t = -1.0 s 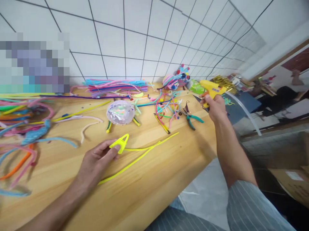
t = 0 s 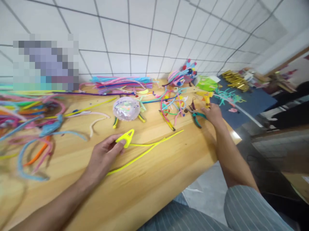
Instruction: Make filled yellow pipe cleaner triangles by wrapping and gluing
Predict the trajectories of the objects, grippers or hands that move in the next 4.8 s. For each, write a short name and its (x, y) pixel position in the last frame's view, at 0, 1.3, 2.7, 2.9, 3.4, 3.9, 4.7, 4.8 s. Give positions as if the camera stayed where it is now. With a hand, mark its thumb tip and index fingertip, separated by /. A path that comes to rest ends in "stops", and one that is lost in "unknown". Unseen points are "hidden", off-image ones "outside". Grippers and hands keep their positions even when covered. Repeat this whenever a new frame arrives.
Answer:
yellow pipe cleaner triangle with tail: (126, 139) (115, 136) (120, 137) (120, 137) stops
left hand: (128, 140)/(127, 138) (117, 138)/(117, 133) (121, 140)/(120, 139) (121, 140)/(121, 140) (118, 138)/(120, 139) (119, 138)/(120, 141) stops

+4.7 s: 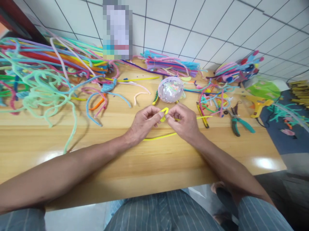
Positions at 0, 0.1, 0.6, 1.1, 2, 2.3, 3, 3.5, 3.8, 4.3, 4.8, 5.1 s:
yellow pipe cleaner triangle with tail: (164, 114) (164, 115) (165, 115) (165, 116) (164, 116) (164, 117) (167, 119) (170, 123) (172, 127) (170, 123) (172, 123) (171, 115)
left hand: (168, 114)/(163, 116) (169, 115)/(163, 117) (170, 118)/(164, 117) (163, 110)/(159, 112) (170, 115)/(162, 118) (168, 115)/(163, 118) (173, 117)/(165, 119) (175, 118)/(168, 122) (177, 122)/(171, 126) (176, 119)/(169, 122) (179, 117)/(170, 122) (179, 108)/(169, 114)
right hand: (169, 116)/(171, 120) (169, 116)/(171, 120) (169, 116)/(172, 120) (170, 116)/(172, 119) (170, 116)/(170, 118) (171, 117)/(171, 119) (175, 120)/(174, 122) (178, 122)/(179, 125) (178, 125)/(180, 129) (178, 125)/(179, 125) (185, 120)/(188, 117) (187, 129)/(191, 125)

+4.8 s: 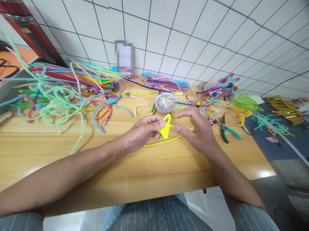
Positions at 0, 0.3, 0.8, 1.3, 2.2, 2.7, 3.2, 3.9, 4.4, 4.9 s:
yellow pipe cleaner triangle with tail: (165, 128) (163, 120) (204, 143) (224, 140) (187, 104) (183, 104) (184, 104) (185, 106) (183, 107) (182, 108)
left hand: (169, 122)/(164, 127) (168, 115)/(162, 120) (216, 150)/(194, 143) (228, 150)/(212, 139) (196, 101)/(181, 106) (185, 104)/(180, 109) (186, 106)/(181, 109) (187, 108)/(180, 113) (200, 106)/(180, 112) (189, 109)/(176, 113)
right hand: (175, 125)/(177, 122) (176, 131)/(177, 127) (209, 150)/(225, 149) (232, 146)/(254, 130) (195, 101)/(188, 104) (184, 109)/(180, 106) (188, 107)/(180, 110) (189, 110)/(188, 122) (195, 107)/(184, 109) (189, 109)/(185, 116)

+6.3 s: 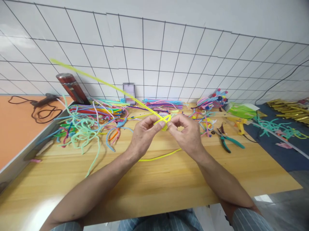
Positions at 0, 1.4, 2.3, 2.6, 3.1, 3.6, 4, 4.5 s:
yellow pipe cleaner triangle with tail: (165, 122) (168, 131) (159, 121) (159, 120) (161, 122) stops
left hand: (170, 123)/(163, 125) (170, 133)/(166, 136) (160, 117)/(159, 119) (160, 118)/(159, 119) (164, 120)/(162, 119) (163, 119)/(161, 121) (161, 117)/(159, 119) (160, 116)/(160, 121)
right hand: (170, 123)/(173, 129) (164, 122)/(163, 125) (167, 119)/(162, 119) (164, 119)/(165, 119) (163, 120)/(167, 122) stops

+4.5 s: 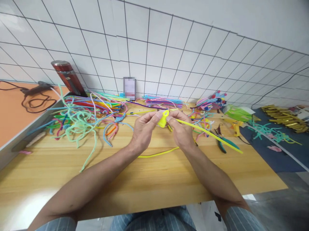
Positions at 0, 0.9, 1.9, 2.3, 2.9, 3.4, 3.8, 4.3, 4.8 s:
yellow pipe cleaner triangle with tail: (164, 119) (163, 124) (164, 123) (167, 125) (165, 121) (166, 122) stops
left hand: (163, 112)/(163, 118) (167, 116)/(163, 121) (164, 118)/(161, 122) (168, 122)/(164, 122) (168, 118)/(161, 119) (170, 120)/(164, 122) (169, 122)/(167, 121) (171, 122)/(167, 118) (175, 122)/(169, 121)
right hand: (165, 116)/(167, 119) (165, 119)/(169, 122) (167, 114)/(168, 120) (169, 116)/(169, 122) (174, 116)/(174, 116) (170, 121)/(163, 118) (171, 119)/(166, 118) (171, 120)/(167, 120) (171, 118)/(167, 118)

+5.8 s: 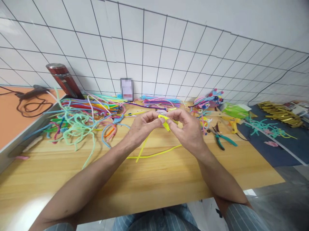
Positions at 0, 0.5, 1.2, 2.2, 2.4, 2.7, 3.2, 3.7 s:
yellow pipe cleaner triangle with tail: (165, 123) (165, 122) (169, 116) (163, 118) (163, 118) (161, 122) (166, 137) (159, 124)
left hand: (169, 119)/(163, 123) (169, 121)/(162, 123) (170, 126)/(167, 128) (165, 119)/(163, 117) (164, 119)/(163, 117) (162, 117)/(161, 119) (170, 133)/(167, 135) (163, 119)/(160, 122)
right hand: (166, 120)/(167, 118) (168, 119)/(165, 116) (171, 111)/(171, 113) (164, 115)/(165, 117) (163, 115)/(165, 117) (162, 115)/(164, 116) (159, 125)/(160, 127) (163, 115)/(163, 117)

